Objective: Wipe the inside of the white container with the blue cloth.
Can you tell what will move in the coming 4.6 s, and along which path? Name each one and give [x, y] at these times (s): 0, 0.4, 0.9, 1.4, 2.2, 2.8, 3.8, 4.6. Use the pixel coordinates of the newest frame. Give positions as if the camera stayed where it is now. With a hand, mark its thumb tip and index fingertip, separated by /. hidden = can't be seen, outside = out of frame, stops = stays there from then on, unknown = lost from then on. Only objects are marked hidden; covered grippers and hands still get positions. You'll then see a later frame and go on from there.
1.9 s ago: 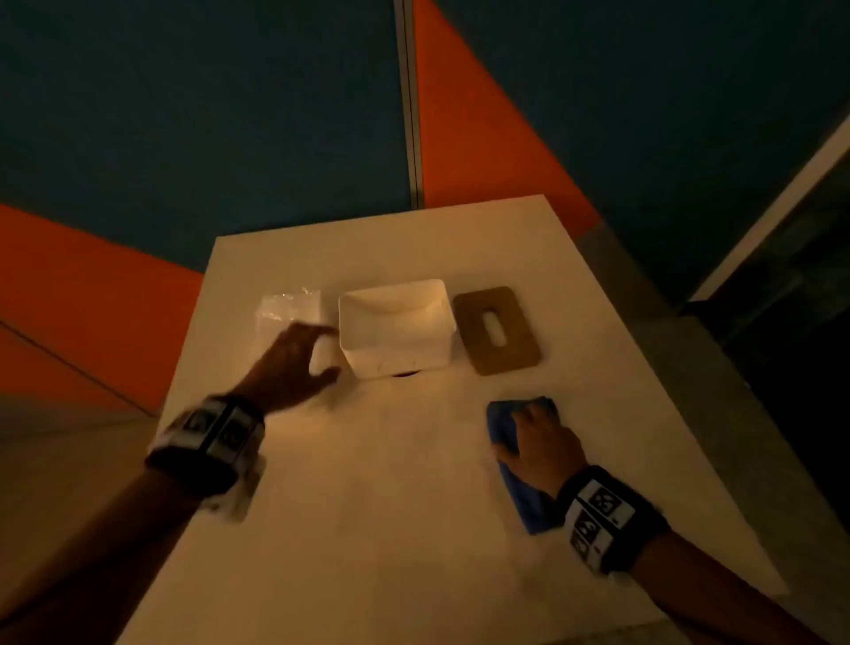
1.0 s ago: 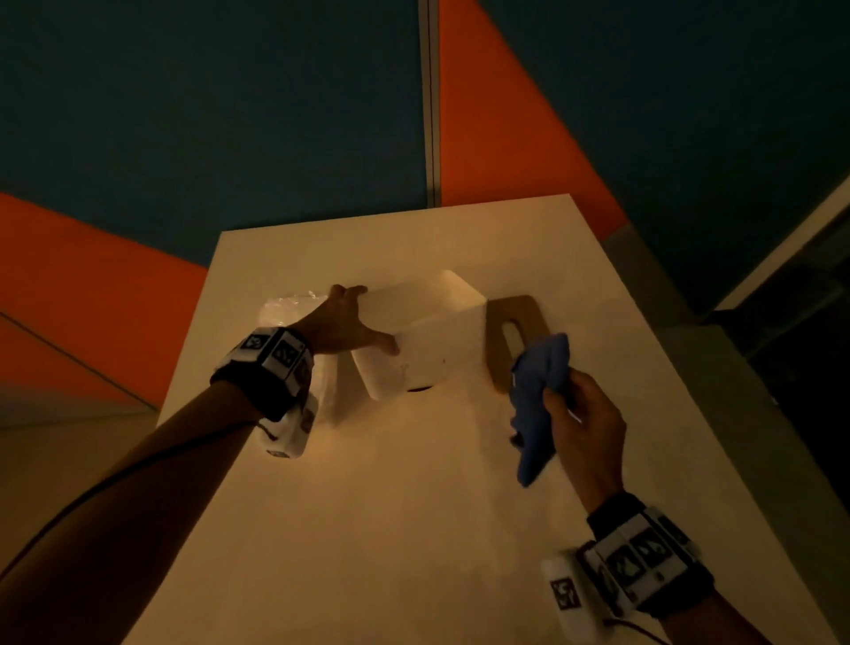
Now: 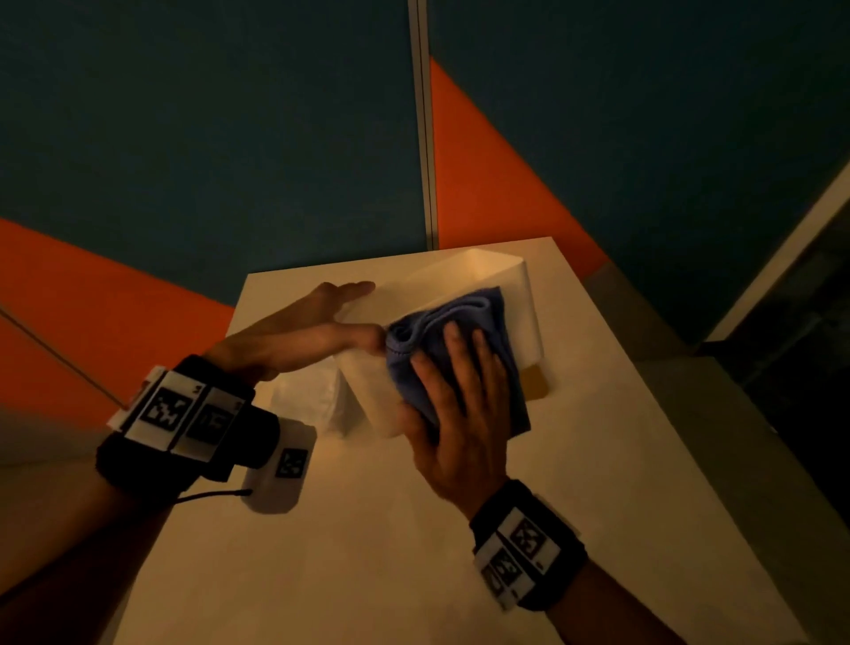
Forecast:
white rectangular container: [445, 332] [443, 333] [442, 314] [438, 301] [444, 307] [443, 321] [462, 312] [466, 267]
blue cloth: [456, 359] [451, 364] [419, 390] [449, 353] [494, 347] [545, 285] [541, 400] [534, 291]
left hand: [403, 343]/[380, 277] [395, 343]/[379, 278] [396, 333]/[374, 264] [408, 309]/[385, 253] [418, 327]/[400, 247] [418, 352]/[397, 252] [429, 350]/[406, 248] [424, 256]/[412, 194]
right hand: [403, 400]/[411, 339] [407, 401]/[410, 343] [394, 433]/[377, 390] [443, 374]/[437, 341] [474, 362]/[483, 321] [528, 293]/[562, 244] [554, 286]/[518, 273] [530, 268]/[563, 219]

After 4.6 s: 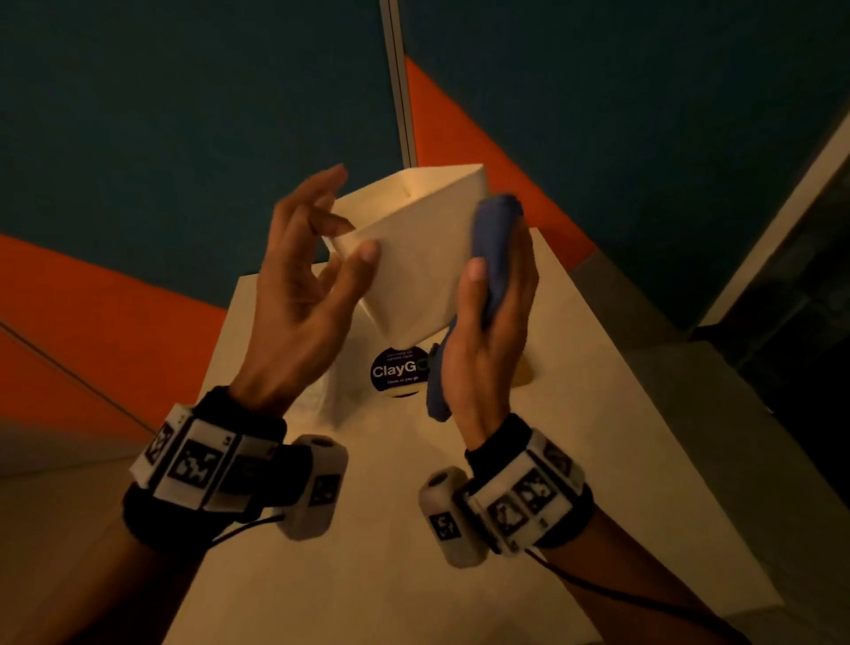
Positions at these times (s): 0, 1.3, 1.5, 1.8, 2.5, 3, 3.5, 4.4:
white rectangular container: [409, 250] [352, 261] [343, 262] [365, 288] [338, 331] [342, 333] [376, 318] [333, 274]
blue cloth: [486, 273] [460, 272] [456, 272] [394, 317] [448, 272] [473, 325] [477, 332] [464, 291]

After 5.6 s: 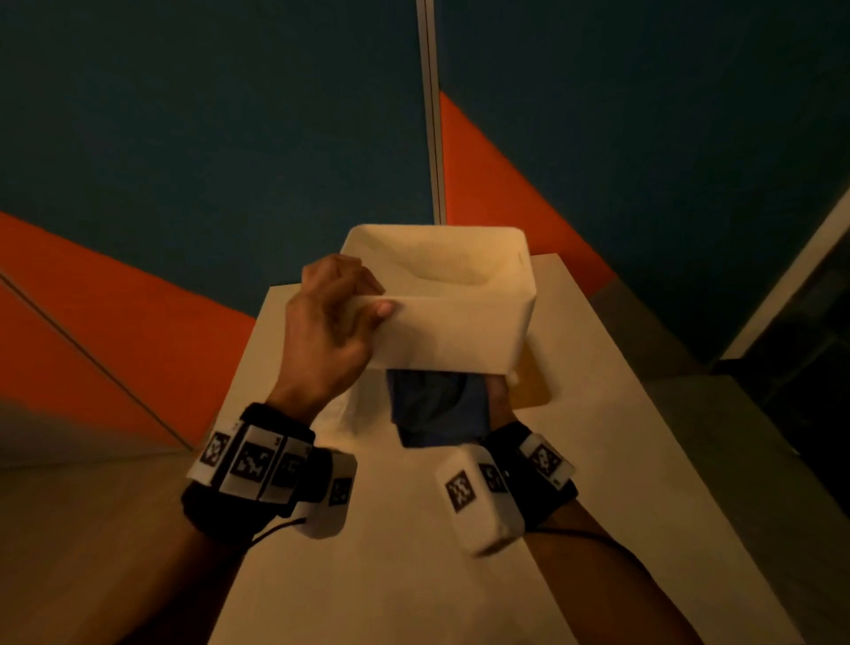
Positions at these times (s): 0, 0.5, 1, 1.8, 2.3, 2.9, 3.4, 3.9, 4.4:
white rectangular container: [438, 297] [490, 364] [436, 372] [429, 389] [409, 369] [412, 379] [437, 384] [451, 366] [415, 338]
blue cloth: hidden hidden [505, 456] [501, 453] [480, 435] [497, 379] [503, 423] [493, 419] [483, 451]
left hand: [392, 299]/[385, 303] [442, 375]/[437, 376] [396, 401]/[392, 402] [407, 389]/[406, 351] [373, 383]/[384, 326] [380, 373]/[403, 312] [374, 325]/[371, 301] [409, 404]/[391, 370] [374, 370]/[373, 368]

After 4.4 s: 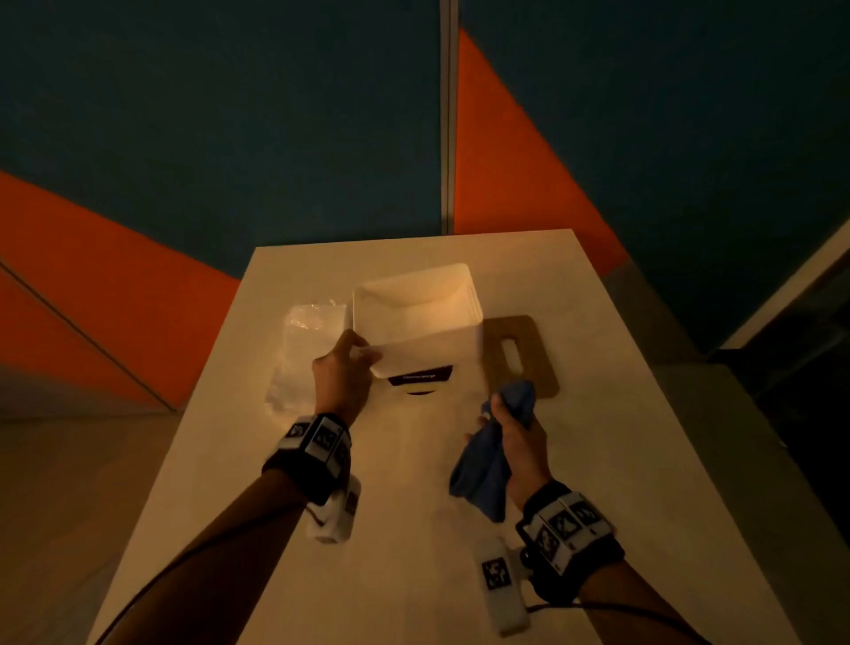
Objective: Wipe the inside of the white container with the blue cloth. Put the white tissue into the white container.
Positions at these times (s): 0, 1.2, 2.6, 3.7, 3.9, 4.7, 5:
white rectangular container: [417, 319] [412, 339] stops
blue cloth: [489, 452] [509, 472] [517, 486] stops
stack of white tissues: [305, 356] [305, 356] [305, 356] [296, 343] [293, 340] [301, 294] [378, 280]
clear plastic wrapper: [305, 351] [305, 351] [266, 368] [257, 350] [254, 349] [263, 335] [263, 335]
left hand: [370, 354]/[368, 351] [366, 418]/[346, 381] [238, 415]/[239, 422] [332, 383]/[315, 389] [311, 373]/[308, 378] [287, 358]/[311, 353] [383, 326]/[391, 332]
right hand: [489, 397]/[486, 407] [472, 462]/[496, 433] [422, 409]/[449, 389] [357, 419]/[362, 414] [356, 412]/[358, 412] [348, 297]/[353, 293] [424, 281]/[445, 278]

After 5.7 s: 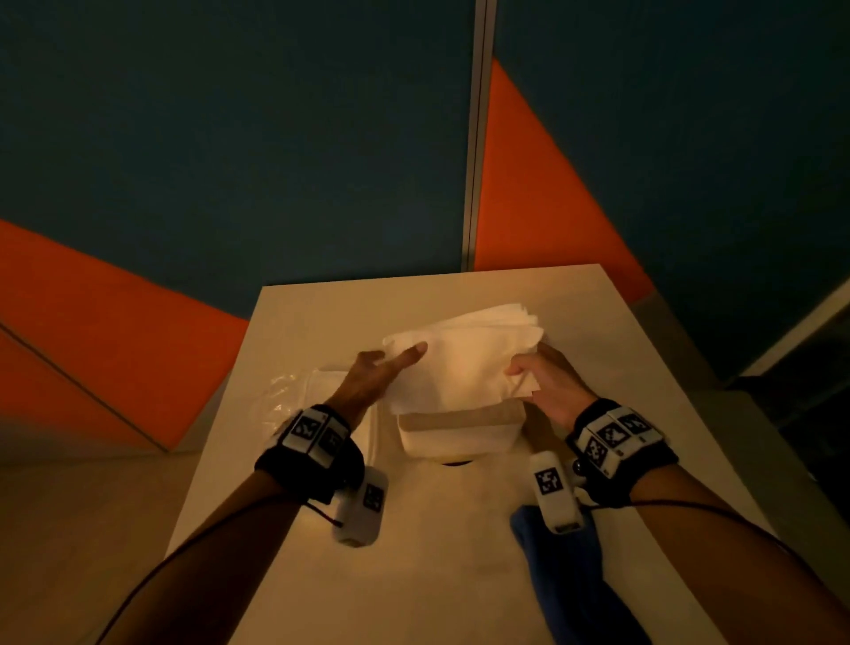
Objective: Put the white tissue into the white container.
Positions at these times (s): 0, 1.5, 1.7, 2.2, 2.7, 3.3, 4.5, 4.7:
stack of white tissues: [462, 359] [458, 385] [455, 382] [431, 408] stops
stack of white tissues: [332, 396] [332, 396] [332, 396] [332, 396] [333, 423] [330, 424] [331, 403] [346, 367]
left hand: [426, 341]/[396, 350] [428, 396]/[420, 385] [425, 405]/[421, 391] [422, 384]/[422, 374] [371, 468]/[334, 458] [330, 464]/[324, 465] [281, 411]/[277, 433] [312, 396]/[323, 413]
right hand: [509, 375]/[497, 345] [485, 380]/[489, 362] [479, 382]/[492, 360] [496, 388]/[484, 360] [355, 388]/[345, 387] [344, 383]/[335, 371] [357, 342]/[354, 351] [395, 311]/[398, 319]

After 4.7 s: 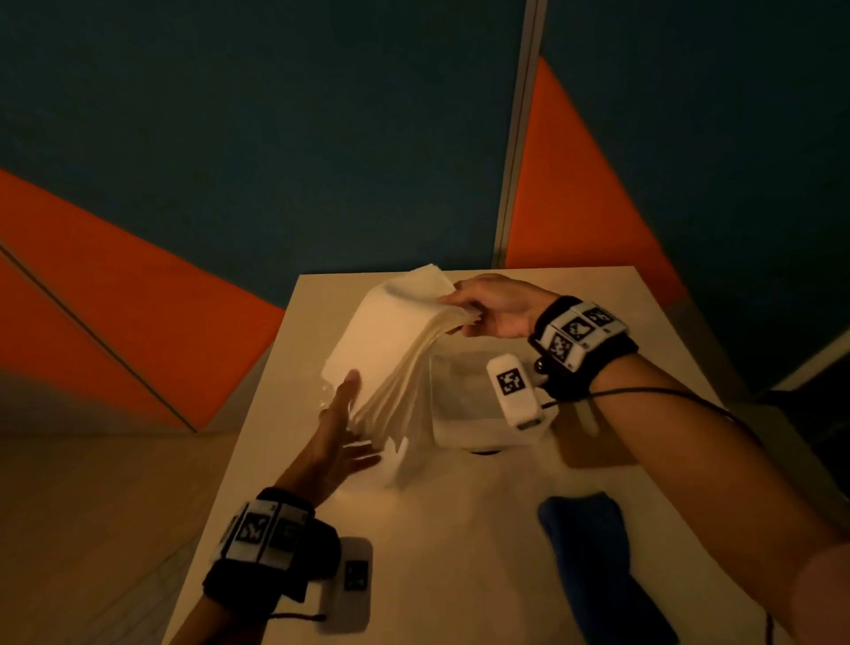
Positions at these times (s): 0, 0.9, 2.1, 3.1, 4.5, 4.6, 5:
stack of white tissues: [392, 348] [498, 374] [493, 386] [486, 382] [486, 382] [486, 382] hidden
left hand: [358, 374]/[362, 394] [459, 387]/[454, 332] [461, 410]/[452, 386] [390, 436]/[372, 433] [376, 447]/[357, 426] [373, 440]/[357, 416] [364, 423]/[357, 415]
right hand: [439, 298]/[443, 305] [537, 376]/[539, 369] [522, 395]/[516, 392] [500, 397]/[495, 378] [381, 385]/[381, 369] [384, 391]/[380, 364] [397, 393]/[382, 363]

